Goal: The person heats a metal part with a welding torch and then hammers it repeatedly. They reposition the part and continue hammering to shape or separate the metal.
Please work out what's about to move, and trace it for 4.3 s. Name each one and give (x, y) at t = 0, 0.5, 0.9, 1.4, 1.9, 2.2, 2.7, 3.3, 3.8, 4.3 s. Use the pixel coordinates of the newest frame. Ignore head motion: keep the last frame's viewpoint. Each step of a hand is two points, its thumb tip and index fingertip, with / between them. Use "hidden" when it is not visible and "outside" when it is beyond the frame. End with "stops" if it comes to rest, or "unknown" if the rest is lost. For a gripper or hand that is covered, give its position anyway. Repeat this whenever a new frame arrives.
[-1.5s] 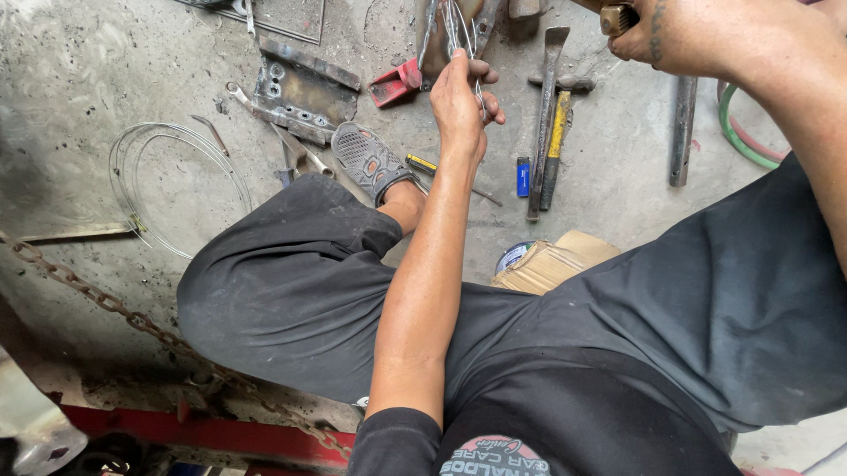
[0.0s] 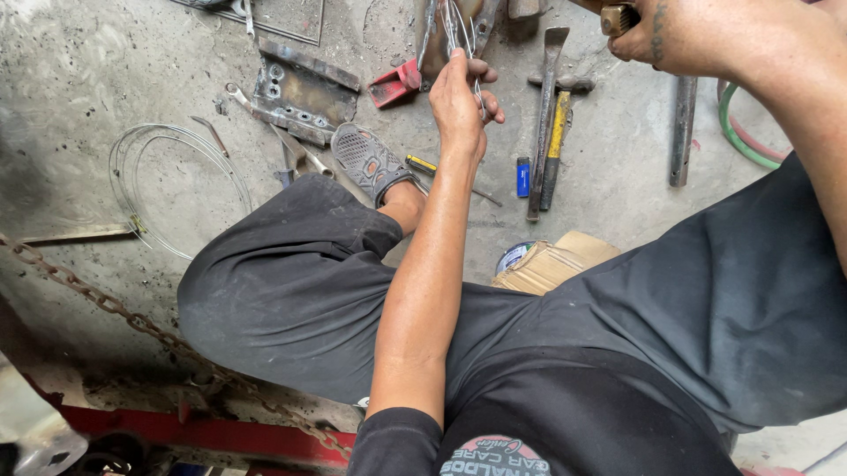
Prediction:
brass welding torch: (601, 11) (600, 10) (600, 9) (598, 8) (597, 8) (598, 7) (593, 4) (702, 12) (716, 16) (684, 19)
bunch of bent filler wire: (459, 37) (459, 37) (459, 37) (459, 37) (458, 36) (457, 38) (506, 53) (581, 60) (627, 95) (619, 81)
left hand: (453, 52)/(480, 68) (452, 52)/(479, 66) (452, 53)/(478, 68) (452, 54)/(479, 69) (452, 53)/(479, 68) (452, 57)/(479, 70) (529, 69)/(537, 73) (639, 86)/(646, 77) (631, 154)/(609, 112) (542, 156)/(525, 153)
right hand: (618, 49)/(631, 30) (617, 46)/(628, 33) (615, 46)/(628, 37) (616, 42)/(623, 23) (615, 44)/(626, 31) (616, 48)/(633, 43) (612, 51)/(605, 1) (648, 87)/(661, 57) (634, 112)/(653, 94) (562, 182)/(570, 173)

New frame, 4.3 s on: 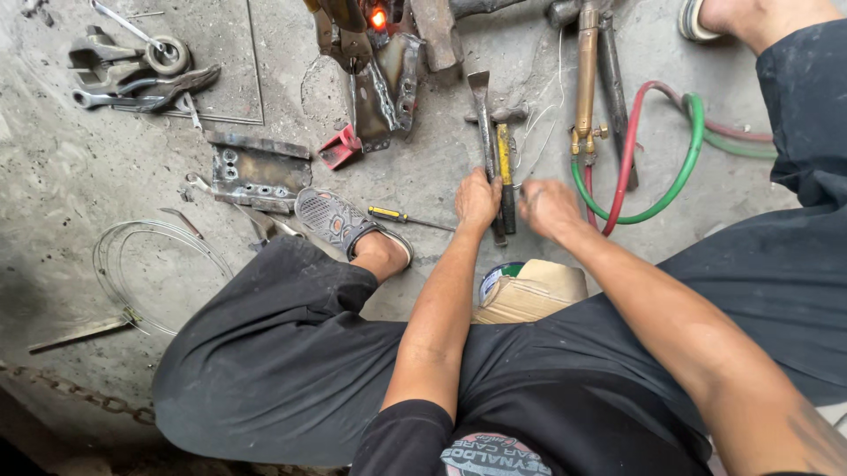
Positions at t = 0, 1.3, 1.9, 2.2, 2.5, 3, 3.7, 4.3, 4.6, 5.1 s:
long steel chisel: (488, 152) (405, 159) (416, 131) (409, 134) (410, 133) (408, 125) (412, 135) (405, 136) (404, 129) (412, 144)
yellow-handled hammer: (504, 159) (503, 115) (314, 193) (391, 142) (391, 155) (385, 139) (326, 172) (375, 145) (395, 151) (348, 180)
left hand: (501, 179)/(485, 178) (440, 134)/(459, 143) (442, 129)/(467, 136) (441, 122)/(456, 135) (437, 122)/(452, 140) (445, 136)/(460, 145) (436, 140)/(452, 133) (452, 134)/(455, 136) (441, 136)/(462, 144) (440, 139)/(460, 140)
right hand: (524, 200)/(531, 191) (524, 166)/(534, 137) (434, 199)/(394, 162) (455, 165)/(426, 127) (444, 184)/(417, 148) (458, 166)/(408, 119) (419, 204)/(378, 170) (446, 177)/(410, 138) (455, 175)/(422, 137) (435, 205)/(393, 174)

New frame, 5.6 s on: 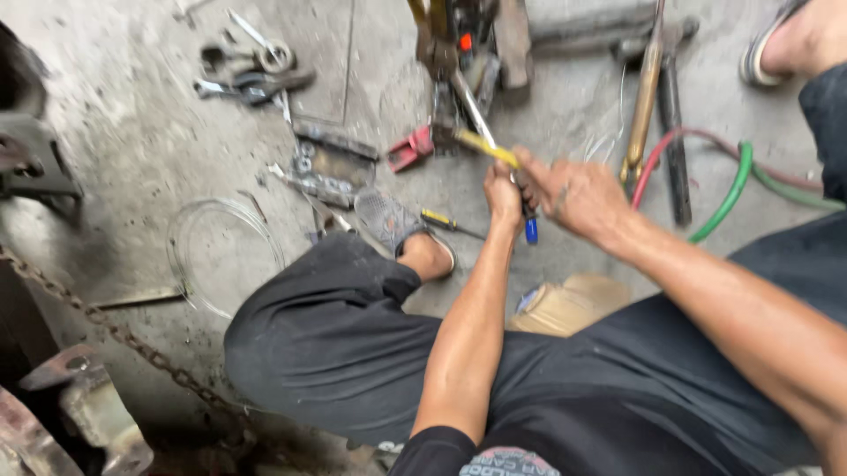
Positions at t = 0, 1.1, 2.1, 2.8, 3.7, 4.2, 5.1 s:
long steel chisel: (484, 132) (490, 129) (494, 128) (499, 140) (513, 159) (521, 175) (521, 175)
yellow-handled hammer: (490, 148) (460, 120) (486, 113) (586, 121) (551, 182) stops
welded metal bracket: (468, 77) (468, 77) (468, 77) (468, 77) (468, 77) (468, 77) (442, 66)
locking pliers: (434, 29) (434, 29) (434, 29) (434, 29) (434, 29) (434, 29) (370, 47)
left hand: (499, 156)/(512, 163) (507, 156)/(522, 162) (509, 147)/(524, 154) (518, 178)/(514, 189) (510, 200)/(493, 201) (494, 114)/(462, 98) (348, 11)/(305, 20)
right hand: (532, 183)/(520, 149) (527, 153)/(499, 111) (525, 150)/(497, 107) (580, 157)/(585, 147) (569, 198)/(559, 165) outside (608, 234)/(560, 202)

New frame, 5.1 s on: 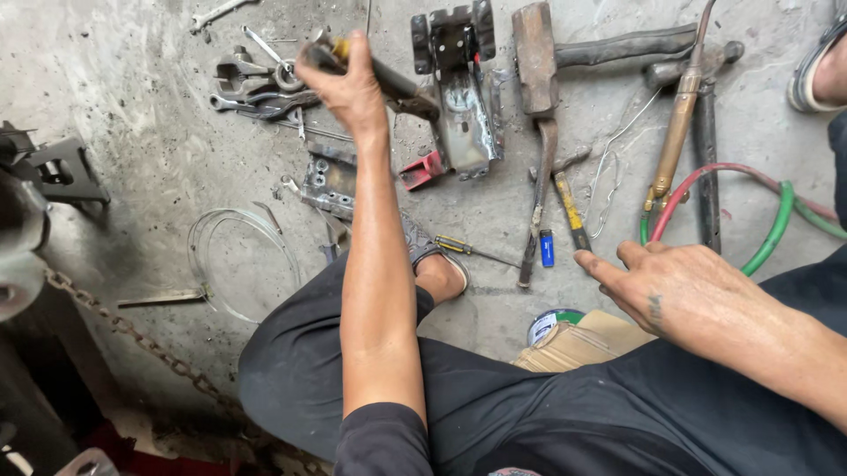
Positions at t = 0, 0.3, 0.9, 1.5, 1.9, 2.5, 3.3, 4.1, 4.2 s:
yellow-handled hammer: (569, 205) (569, 205) (569, 205) (569, 205) (569, 205) (569, 205) (574, 205) (606, 189) (614, 173)
locking pliers: (384, 79) (355, 98) (354, 99) (367, 76) (367, 79) (380, 77) (399, 73) (384, 42) (380, 50)
left hand: (362, 38)/(319, 43) (310, 59)/(293, 74) (308, 59)/(290, 79) (328, 25)/(304, 51) (329, 28)/(309, 52) (363, 19)/(332, 50) (397, 23)/(349, 39) (421, 13)/(372, 11) (402, 12)/(361, 17)
right hand: (627, 290)/(577, 249) (635, 298)/(578, 255) (640, 302)/(579, 261) (612, 279)/(576, 239) (608, 271)/(580, 228) (601, 244)/(605, 226) (566, 212)/(587, 207) (603, 203)/(623, 189) (608, 190)/(631, 173)

